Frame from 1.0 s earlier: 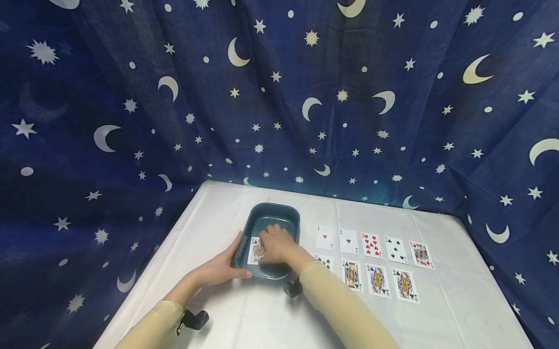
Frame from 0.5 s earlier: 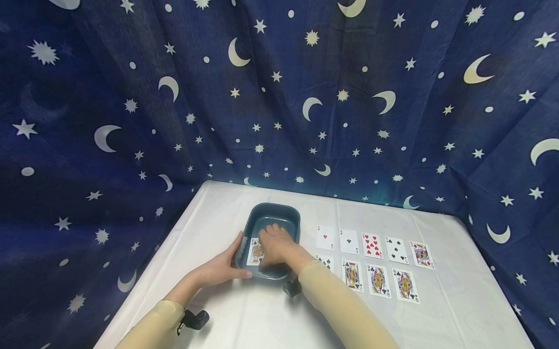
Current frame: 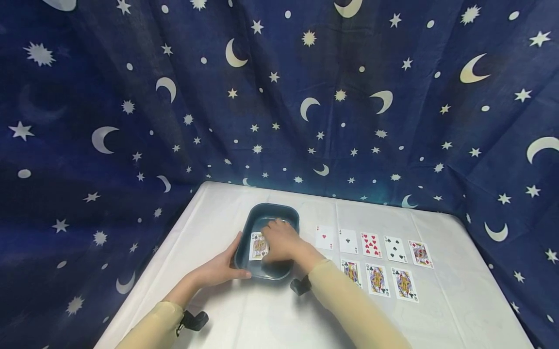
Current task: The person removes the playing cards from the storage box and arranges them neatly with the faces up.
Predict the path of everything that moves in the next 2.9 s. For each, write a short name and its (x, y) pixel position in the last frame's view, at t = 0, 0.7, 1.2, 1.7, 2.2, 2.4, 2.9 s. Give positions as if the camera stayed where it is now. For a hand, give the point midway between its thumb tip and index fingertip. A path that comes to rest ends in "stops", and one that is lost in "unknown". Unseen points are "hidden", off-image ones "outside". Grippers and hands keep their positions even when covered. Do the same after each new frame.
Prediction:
jack of spades playing card: (259, 246) (325, 237) (387, 253) (430, 280) (432, 287) (433, 288) hidden
right hand: (264, 249) (330, 239) (393, 258) (437, 284) (440, 293) (440, 294) unknown

